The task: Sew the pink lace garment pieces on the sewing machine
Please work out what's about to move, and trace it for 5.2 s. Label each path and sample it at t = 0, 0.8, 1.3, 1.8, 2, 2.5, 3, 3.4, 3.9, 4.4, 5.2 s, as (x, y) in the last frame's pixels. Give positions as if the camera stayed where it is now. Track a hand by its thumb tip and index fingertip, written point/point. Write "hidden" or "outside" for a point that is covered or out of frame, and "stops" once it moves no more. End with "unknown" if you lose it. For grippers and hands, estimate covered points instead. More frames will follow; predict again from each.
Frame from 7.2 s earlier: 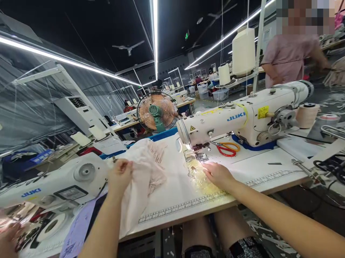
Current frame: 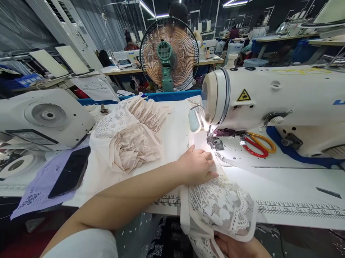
pink lace bra piece: (216, 211) (200, 195) (197, 186) (196, 188) (197, 206) (198, 199) (196, 184) (192, 175) (192, 166) (191, 165) (195, 168)
left hand: (219, 176)/(212, 166) (217, 163)/(211, 161) (212, 161)/(207, 154) (205, 172)/(207, 170) (212, 195)/(215, 188) (209, 177)/(214, 177) (206, 165)/(212, 165) (204, 155)/(209, 156) (200, 146)/(206, 148) (205, 152)/(208, 151) (194, 148)/(196, 147)

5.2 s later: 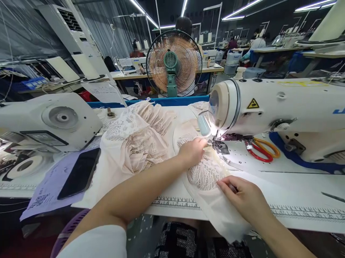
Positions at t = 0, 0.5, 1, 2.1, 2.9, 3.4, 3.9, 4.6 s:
pink lace bra piece: (204, 171) (204, 170) (205, 167) (204, 157) (205, 145) (202, 141) (201, 131) (192, 117)
left hand: (202, 151)/(203, 150) (210, 149)/(207, 150) unknown
right hand: (219, 180)/(223, 192) (222, 179)/(225, 189) (220, 173)/(225, 184) (232, 176)/(221, 170) (226, 166)/(216, 157) (242, 182)/(230, 183) unknown

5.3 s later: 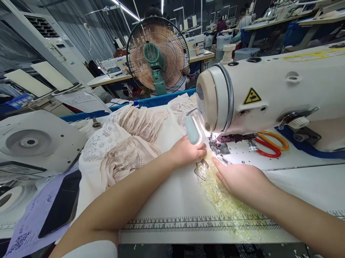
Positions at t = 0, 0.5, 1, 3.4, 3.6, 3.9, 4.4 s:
pink lace bra piece: (182, 116) (186, 121) (192, 128) stops
pink lace bra piece: hidden hidden (112, 174) outside outside (222, 246) (231, 243)
right hand: (228, 177)/(214, 159) (225, 175)/(216, 164) (224, 179)/(214, 170) unknown

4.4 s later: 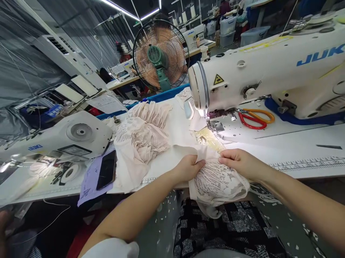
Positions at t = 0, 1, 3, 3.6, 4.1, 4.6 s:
pink lace bra piece: (216, 179) (233, 205) (230, 187) (222, 178) (205, 168) (198, 161)
left hand: (205, 161)/(199, 171) (218, 173)/(219, 173) (211, 140)/(207, 132) (217, 146)/(211, 143) (219, 147)/(214, 147) (217, 142)/(211, 143)
right hand: (219, 162)/(230, 166) (280, 215)/(242, 198) unknown

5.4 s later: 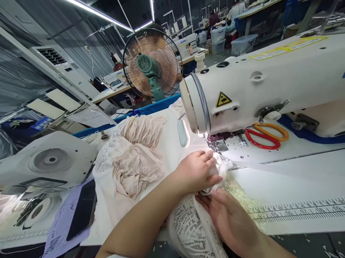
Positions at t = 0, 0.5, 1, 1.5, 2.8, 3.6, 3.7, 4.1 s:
pink lace bra piece: (197, 197) (199, 214) (202, 212) (195, 197) (194, 181) (193, 180) (198, 179) (203, 181)
left hand: (220, 180)/(215, 160) (210, 203)/(220, 201) (223, 199)/(226, 183) (214, 177)/(221, 170) (207, 170)/(209, 164) (198, 150)/(195, 157) (197, 156)/(197, 156) (203, 168)/(207, 161)
right hand: (209, 189)/(210, 193) (245, 183)/(226, 181) (250, 189)/(227, 184) (241, 181)/(221, 171) (239, 180)/(223, 173) (209, 199)/(204, 199) (215, 190)/(219, 200) (225, 184)/(219, 174)

